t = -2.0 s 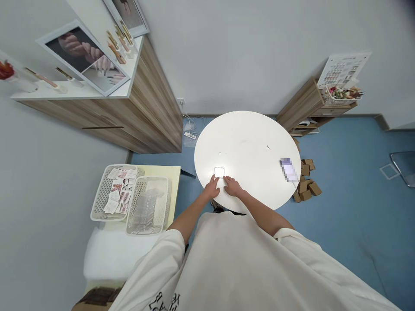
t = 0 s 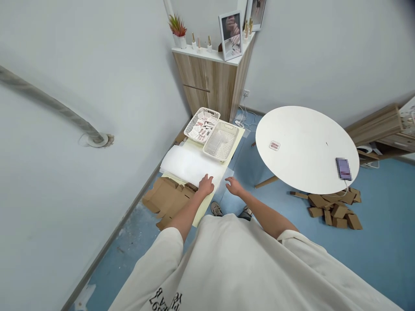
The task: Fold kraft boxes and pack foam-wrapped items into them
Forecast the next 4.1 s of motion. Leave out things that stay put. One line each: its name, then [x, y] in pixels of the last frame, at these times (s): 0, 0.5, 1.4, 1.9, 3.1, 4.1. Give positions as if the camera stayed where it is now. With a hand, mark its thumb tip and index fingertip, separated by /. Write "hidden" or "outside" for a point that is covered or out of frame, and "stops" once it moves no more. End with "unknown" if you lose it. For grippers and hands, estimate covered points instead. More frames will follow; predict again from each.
white foam wrapping sheet: [189, 166] [192, 167] [191, 166] [192, 167] [230, 171] [292, 156]
left hand: [212, 185]/[213, 177] [211, 187]/[212, 179] [208, 182]/[210, 180] [207, 178]/[208, 178] [228, 175]/[232, 169] [284, 164]/[282, 162]
right hand: [227, 184]/[225, 180] [226, 187]/[227, 186] [225, 183]/[224, 180] [227, 183]/[225, 182] [256, 167]/[255, 169] [316, 148]/[313, 144]

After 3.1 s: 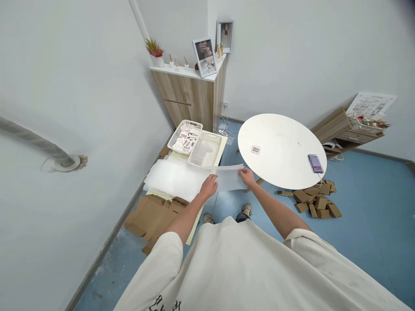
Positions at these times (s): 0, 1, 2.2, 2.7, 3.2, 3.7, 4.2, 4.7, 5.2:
small clear case of press-on nails: [255, 149] [255, 149] [255, 149] [255, 149] [257, 149] [273, 160] stops
white foam wrapping sheet: [217, 179] [272, 157] [274, 150] [277, 150] [277, 151] [277, 152] [278, 150] [280, 145] [280, 146]
left hand: [216, 183]/[218, 177] [266, 166]/[265, 164] [266, 165]/[270, 162] [272, 160]/[273, 156] [258, 149]/[262, 147] [275, 161]/[279, 158] [278, 160]/[276, 156] [271, 155]/[270, 156] [272, 161]/[276, 159]
right hand: [240, 171]/[240, 173] [290, 148]/[287, 145] [279, 159]/[279, 154] [280, 167]/[278, 163] [280, 171]/[277, 167] [281, 172]/[277, 170] [283, 166]/[280, 167] [283, 160]/[282, 161] [283, 160]/[280, 160]

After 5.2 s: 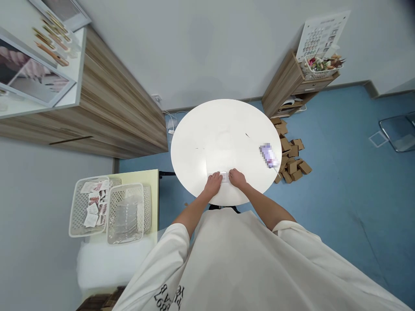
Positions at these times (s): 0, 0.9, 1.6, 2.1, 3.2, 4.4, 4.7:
white foam wrapping sheet: [222, 160] [222, 164] [221, 162] [221, 162] [221, 164] [211, 164] [211, 167]
left hand: [218, 184]/[223, 178] [221, 189]/[221, 183] [218, 188]/[222, 176] [219, 189]/[221, 176] [218, 178]/[219, 172] [216, 191]/[222, 181] [212, 185]/[206, 180]
right hand: [231, 175]/[229, 174] [229, 187]/[225, 185] [226, 179]/[225, 176] [225, 188]/[224, 178] [236, 177]/[237, 171] [224, 178]/[223, 175] [224, 181]/[221, 175]

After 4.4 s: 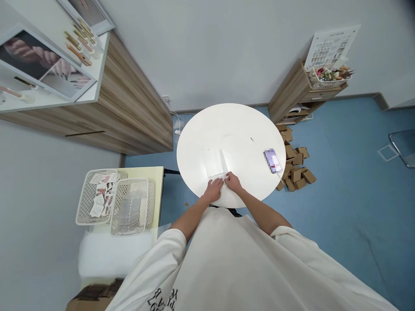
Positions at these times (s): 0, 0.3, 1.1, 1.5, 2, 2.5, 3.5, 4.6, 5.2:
white foam wrapping sheet: [215, 165] [215, 168] [220, 166] [220, 167] [221, 168] [221, 168] [221, 172] [213, 166] [195, 166]
left hand: [218, 191]/[225, 182] [214, 186]/[209, 181] [224, 181]/[223, 180] [221, 185]/[223, 177] [222, 187]/[224, 177] [221, 179]/[222, 177] [219, 182]/[219, 176] [210, 179]/[209, 168] [190, 178]/[190, 168]
right hand: [226, 179]/[226, 177] [227, 182]/[224, 176] [228, 185]/[224, 175] [228, 185]/[223, 180] [230, 190]/[225, 180] [225, 180]/[222, 176] [227, 182]/[222, 175] [215, 172]/[216, 166] [198, 173]/[198, 165]

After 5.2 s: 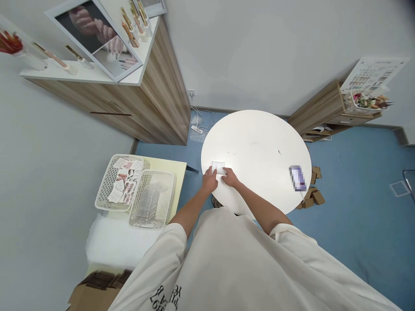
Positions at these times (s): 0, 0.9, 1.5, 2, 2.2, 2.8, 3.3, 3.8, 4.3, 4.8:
brown kraft box blank: hidden outside outside outside outside outside outside outside [129, 275] [238, 210]
left hand: [215, 180]/[216, 170] [228, 206]/[226, 195] [209, 258]/[204, 243] outside outside outside outside outside outside [234, 245]/[237, 230]
right hand: [223, 177]/[223, 168] [241, 201]/[237, 196] [221, 242]/[215, 236] [155, 305]/[149, 302] outside outside outside outside [163, 291]/[148, 282] [263, 230]/[254, 218]

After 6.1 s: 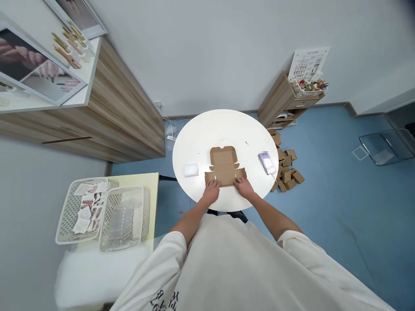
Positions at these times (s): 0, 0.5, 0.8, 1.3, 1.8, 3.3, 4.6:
left hand: [217, 190]/[220, 182] [224, 184]/[226, 177] [223, 184]/[227, 173] [223, 183]/[227, 176] [218, 185]/[222, 173] [219, 186]/[219, 180] [221, 183]/[223, 173]
right hand: [237, 185]/[234, 184] [235, 178]/[234, 178] [236, 163]/[235, 161] [239, 163]/[238, 163] [233, 182]/[231, 166] [233, 184]/[230, 167] [241, 180]/[239, 170]

